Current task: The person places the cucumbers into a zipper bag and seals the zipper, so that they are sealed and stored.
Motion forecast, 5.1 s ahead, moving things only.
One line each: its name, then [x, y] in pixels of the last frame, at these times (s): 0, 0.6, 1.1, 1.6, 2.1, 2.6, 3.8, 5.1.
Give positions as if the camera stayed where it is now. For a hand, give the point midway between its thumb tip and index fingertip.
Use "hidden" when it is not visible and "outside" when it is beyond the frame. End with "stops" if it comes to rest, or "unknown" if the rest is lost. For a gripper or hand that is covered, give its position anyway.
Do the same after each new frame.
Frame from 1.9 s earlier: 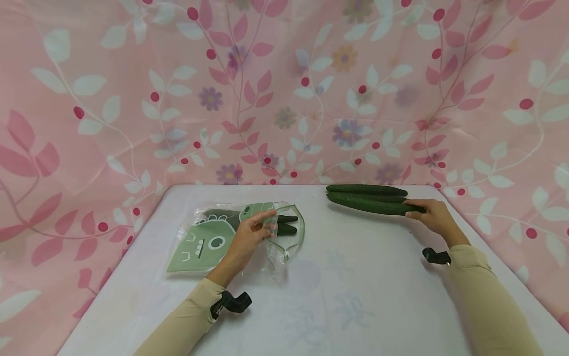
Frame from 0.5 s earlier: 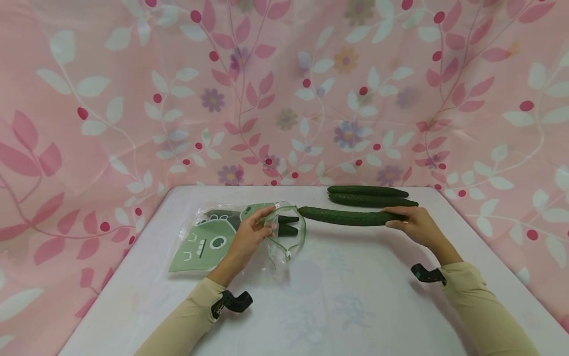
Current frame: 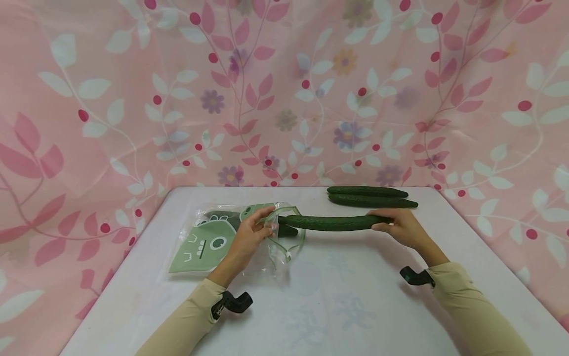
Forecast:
green cucumber: [334, 223] [316, 226] [303, 229] [290, 234] [285, 234] [283, 240] stops
right hand: [369, 222] [350, 225] [336, 227] [320, 231] [309, 232] [304, 238] [293, 238] [278, 241]

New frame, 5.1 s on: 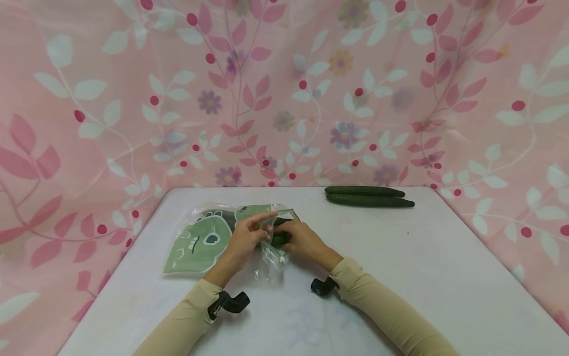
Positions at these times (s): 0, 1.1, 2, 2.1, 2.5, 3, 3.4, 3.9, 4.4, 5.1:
green cucumber: [369, 201] [369, 201] [369, 201] [369, 201] [369, 201] [369, 203] [369, 204] [366, 207] [363, 206] [333, 216]
right hand: [276, 241] [291, 239] [369, 198] [375, 196] [389, 197] [389, 204] [390, 206] [387, 208] [386, 208] [361, 213]

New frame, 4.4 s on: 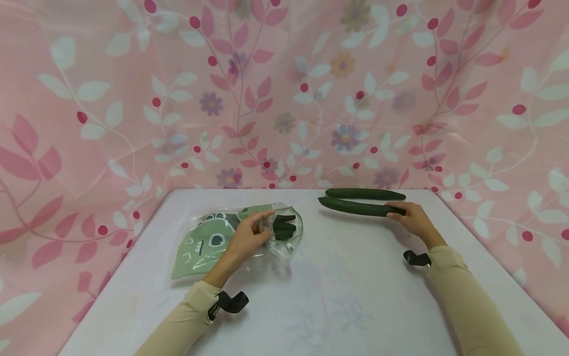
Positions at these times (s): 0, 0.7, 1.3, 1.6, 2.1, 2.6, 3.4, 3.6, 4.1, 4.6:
green cucumber: [364, 209] [334, 218] [308, 222] [298, 221] [284, 224] [280, 225] [285, 225] [285, 224] [282, 223] [280, 225]
right hand: [387, 211] [361, 215] [337, 219] [327, 219] [306, 221] [293, 222] [313, 229] [313, 229] [308, 226] [297, 225]

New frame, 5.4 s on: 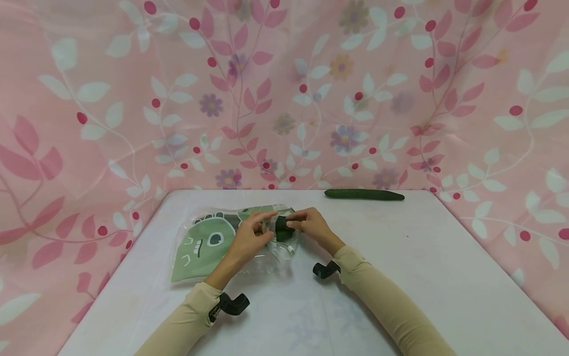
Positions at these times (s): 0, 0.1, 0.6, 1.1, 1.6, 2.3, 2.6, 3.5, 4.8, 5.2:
green cucumber: [365, 194] [365, 194] [365, 194] [365, 194] [364, 194] [365, 204] [365, 203] [365, 192] [330, 216] [316, 225]
right hand: [285, 222] [286, 221] [337, 196] [370, 190] [382, 192] [386, 202] [386, 204] [388, 196] [361, 215] [349, 221]

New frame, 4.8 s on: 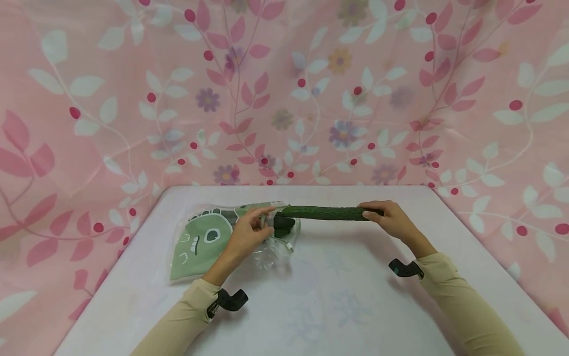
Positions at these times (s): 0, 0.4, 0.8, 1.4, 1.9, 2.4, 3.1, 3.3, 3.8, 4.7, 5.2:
green cucumber: [329, 213] [315, 222] [299, 227] [287, 230] [284, 234] [286, 242] [299, 240] [296, 240] [293, 239] [281, 237] [283, 237]
right hand: [360, 212] [348, 217] [332, 221] [317, 224] [315, 228] [315, 235] [333, 235] [329, 235] [324, 232] [296, 233] [286, 236]

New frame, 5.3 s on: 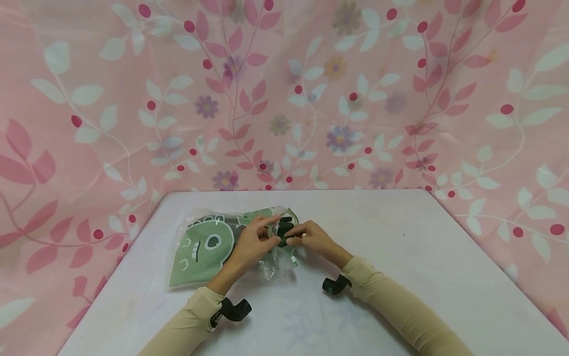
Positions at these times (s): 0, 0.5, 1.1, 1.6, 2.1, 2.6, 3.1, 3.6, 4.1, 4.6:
left hand: [278, 228] [282, 230] [284, 232] [289, 243] [290, 258] [291, 252] [291, 279] stops
right hand: [283, 241] [290, 236] [285, 209] [294, 204] [295, 208] [304, 242] [302, 275] [300, 268] [299, 277] [299, 271]

